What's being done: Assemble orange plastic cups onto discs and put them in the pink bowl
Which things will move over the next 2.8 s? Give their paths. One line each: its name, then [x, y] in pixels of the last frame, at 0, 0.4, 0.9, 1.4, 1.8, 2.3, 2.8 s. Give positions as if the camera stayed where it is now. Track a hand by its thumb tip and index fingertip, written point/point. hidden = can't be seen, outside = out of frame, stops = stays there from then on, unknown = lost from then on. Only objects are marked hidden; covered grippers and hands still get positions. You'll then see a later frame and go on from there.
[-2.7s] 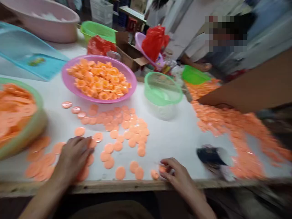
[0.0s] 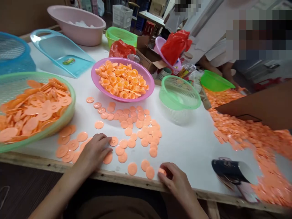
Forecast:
small orange cup: [162, 172] [118, 136] [116, 138] [115, 139] [115, 139] [112, 140] [116, 139]
left hand: [109, 146]/[113, 141] [111, 143]/[113, 141] [112, 135]/[115, 136] [109, 142]/[113, 145] [111, 136]/[115, 137] [108, 135]/[112, 133] [118, 141]/[119, 137]
right hand: [161, 171]/[160, 169] [119, 139]/[116, 141] [117, 140]/[112, 144] [114, 143]/[110, 143] [114, 141]/[112, 144] [116, 142]/[112, 144] [120, 143]/[116, 144]

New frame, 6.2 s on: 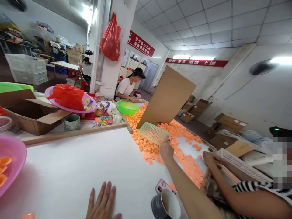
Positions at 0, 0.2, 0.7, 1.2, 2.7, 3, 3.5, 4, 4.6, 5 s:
light green mesh basket: [153, 134] [151, 137] [117, 177] hidden [89, 136] stops
left hand: [118, 209]/[116, 187] [112, 207]/[109, 186] outside outside unknown
right hand: [166, 146]/[169, 135] [162, 152]/[167, 142] [142, 214]/[149, 182] unknown

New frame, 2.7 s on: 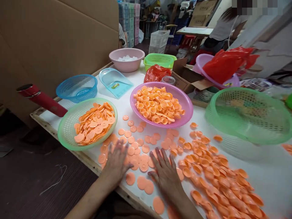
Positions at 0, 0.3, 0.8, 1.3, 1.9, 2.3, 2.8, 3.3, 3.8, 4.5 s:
small orange cup: hidden hidden hidden hidden hidden hidden [189, 175] [159, 182] [159, 177] [162, 186]
left hand: [131, 162]/[127, 144] [128, 161]/[120, 142] [106, 162]/[107, 149] [107, 160]/[110, 146] [138, 167]/[143, 157] [145, 178]/[150, 178] [150, 183]/[156, 183] [154, 179]/[156, 182] [155, 178]/[155, 183] [165, 192]/[165, 181]
right hand: [152, 167]/[151, 151] [144, 173]/[146, 155] [125, 170]/[126, 151] [122, 169]/[121, 153] [178, 184]/[172, 173] [189, 183]/[187, 173] [192, 174]/[185, 170] [163, 184]/[161, 187] [161, 180]/[161, 186] [168, 190]/[166, 187]

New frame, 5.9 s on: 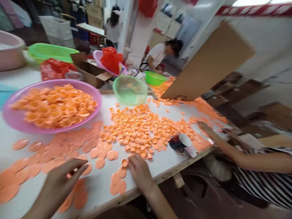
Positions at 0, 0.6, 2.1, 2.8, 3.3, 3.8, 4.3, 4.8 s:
small orange cup: [125, 163] [100, 175] [67, 160] hidden hidden hidden hidden hidden
orange disc: [86, 168] [82, 183] [70, 159] hidden hidden hidden hidden hidden
small orange cup: hidden hidden hidden [121, 143] [84, 172] [48, 201] [49, 196] hidden
orange disc: hidden hidden hidden [53, 196] [51, 199] [46, 205] [48, 197] hidden
left hand: [85, 167]/[83, 165] [78, 186]/[81, 185] [66, 155]/[64, 166] [47, 204]/[52, 192] [47, 203]/[52, 192] [41, 206]/[51, 199] [45, 204]/[47, 211] [16, 127]/[17, 121]
right hand: [130, 163]/[126, 165] [102, 168]/[103, 172] [119, 146]/[111, 143] [121, 145]/[120, 141] [82, 168]/[86, 167] [53, 196]/[54, 198] [50, 199]/[49, 205] [120, 144]/[118, 143]

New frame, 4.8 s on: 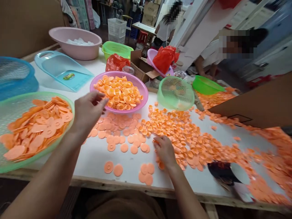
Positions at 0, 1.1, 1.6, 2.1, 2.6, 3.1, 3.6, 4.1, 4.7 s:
orange disc: [111, 147] [106, 143] [110, 150] hidden hidden hidden hidden hidden hidden
small orange cup: hidden hidden hidden [157, 142] [132, 149] [111, 158] [111, 154] [107, 155] [108, 159]
orange disc: [108, 167] [108, 167] [108, 167] [110, 159] [109, 158] [112, 159] [113, 155] [107, 157] [108, 157]
left hand: [108, 101]/[105, 96] [112, 150]/[112, 153] [102, 150]/[103, 149] [107, 158]/[110, 153] [106, 159]/[109, 154] [107, 158]/[109, 159] [108, 157]/[108, 160] [107, 156]/[107, 158] [107, 161]/[110, 156]
right hand: [157, 141]/[154, 139] [114, 151]/[115, 154] [116, 142]/[119, 144] [157, 143]/[154, 142] [135, 148]/[135, 155] [114, 156]/[115, 158] [114, 157]/[112, 160] [111, 155]/[109, 159] [112, 159]/[111, 157]

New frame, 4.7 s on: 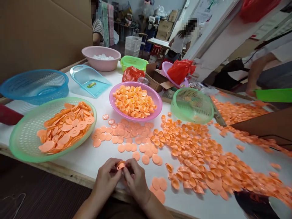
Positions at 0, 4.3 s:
left hand: [121, 168]/[123, 163] [115, 163]/[115, 160]
right hand: [125, 166]/[124, 164] [213, 180]/[214, 171]

